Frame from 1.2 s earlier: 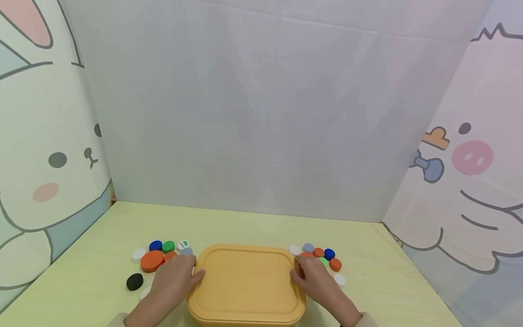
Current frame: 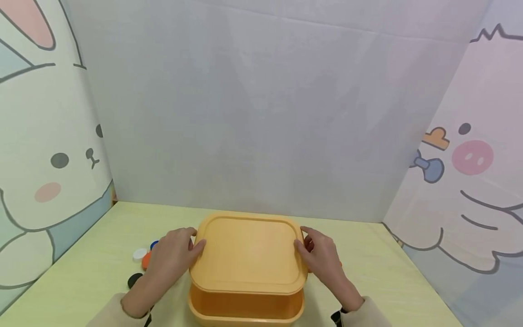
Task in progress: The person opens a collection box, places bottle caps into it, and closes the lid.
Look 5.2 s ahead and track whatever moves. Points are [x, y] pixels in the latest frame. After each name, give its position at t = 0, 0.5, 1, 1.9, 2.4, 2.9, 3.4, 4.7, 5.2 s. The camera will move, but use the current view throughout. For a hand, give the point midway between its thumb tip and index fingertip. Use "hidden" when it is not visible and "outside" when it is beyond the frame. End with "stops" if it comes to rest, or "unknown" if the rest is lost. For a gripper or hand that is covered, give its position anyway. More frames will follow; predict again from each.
yellow plastic box lid: [249, 253] [249, 223] [251, 206] [250, 218] [247, 226] [247, 230] stops
left hand: [198, 244] [200, 215] [204, 201] [208, 217] [206, 230] [207, 242] [205, 245] [205, 239] [210, 259]
right hand: [299, 238] [299, 216] [298, 200] [289, 222] [283, 234] [281, 249] [280, 254] [301, 252] [304, 266]

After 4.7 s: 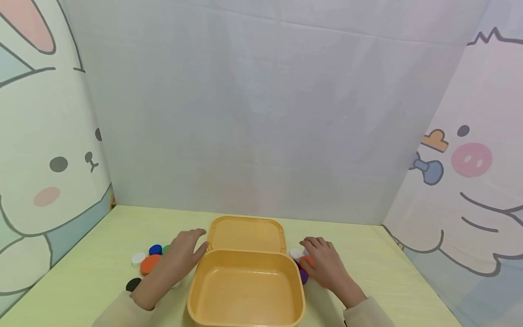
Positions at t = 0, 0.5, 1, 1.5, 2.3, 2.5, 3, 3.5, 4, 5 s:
purple bottle cap: [304, 276] [304, 276] [304, 276] [304, 276] [304, 276] [304, 276] [304, 275] [304, 265] [296, 254] [265, 280]
left hand: [205, 242] [209, 263] [203, 269] stops
right hand: [301, 255] [304, 269] [303, 280] [301, 282] [299, 282] [300, 282] [301, 281] [303, 271] [297, 261] [264, 288]

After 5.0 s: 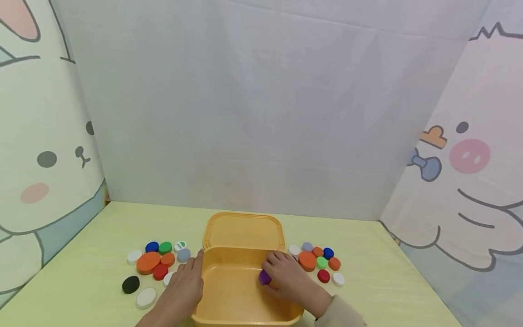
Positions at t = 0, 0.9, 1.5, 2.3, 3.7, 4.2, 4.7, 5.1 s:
large orange bottle cap: [307, 261] [307, 261] [307, 261] [307, 261] [306, 260] [306, 258] [303, 250] [290, 254]
right hand: [263, 285] [263, 285] [277, 266] [303, 257] [306, 265] [306, 262] [303, 254] [288, 258]

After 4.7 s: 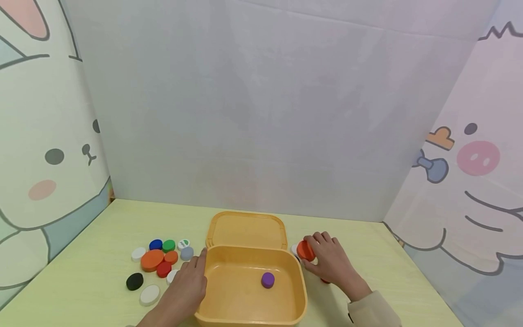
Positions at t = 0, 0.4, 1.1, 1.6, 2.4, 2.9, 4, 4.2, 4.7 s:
large orange bottle cap: [306, 251] [292, 254] [273, 284] [271, 293] [272, 298] stops
right hand: [305, 255] [291, 258] [270, 290] [266, 301] [266, 306] [269, 299] [300, 258] [305, 258] [309, 264]

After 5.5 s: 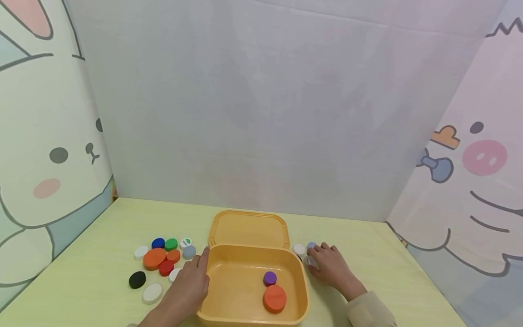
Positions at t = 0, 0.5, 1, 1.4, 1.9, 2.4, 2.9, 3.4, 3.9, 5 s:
small white bottle cap: [311, 261] [310, 254] [299, 251] [280, 260] [263, 277] [257, 285] stops
right hand: [311, 265] [309, 259] [295, 256] [277, 267] [259, 286] [252, 294] [252, 295] [257, 286] [281, 257] [306, 260]

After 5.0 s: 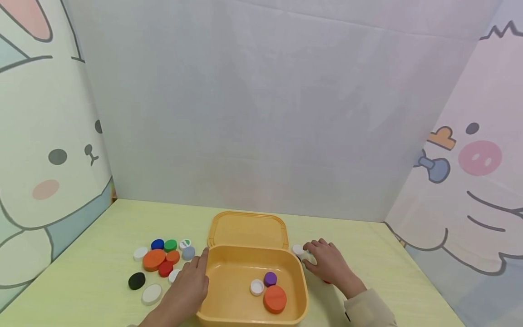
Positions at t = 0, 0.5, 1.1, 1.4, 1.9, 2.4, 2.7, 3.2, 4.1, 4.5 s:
dark blue bottle cap: [299, 259] [299, 259] [299, 259] [299, 259] [300, 259] [300, 259] [302, 256] [306, 249] [277, 265] [262, 287]
right hand: [305, 260] [301, 268] [298, 270] [297, 269] [297, 270] [300, 268] [304, 263] [309, 258] [279, 273] [262, 294]

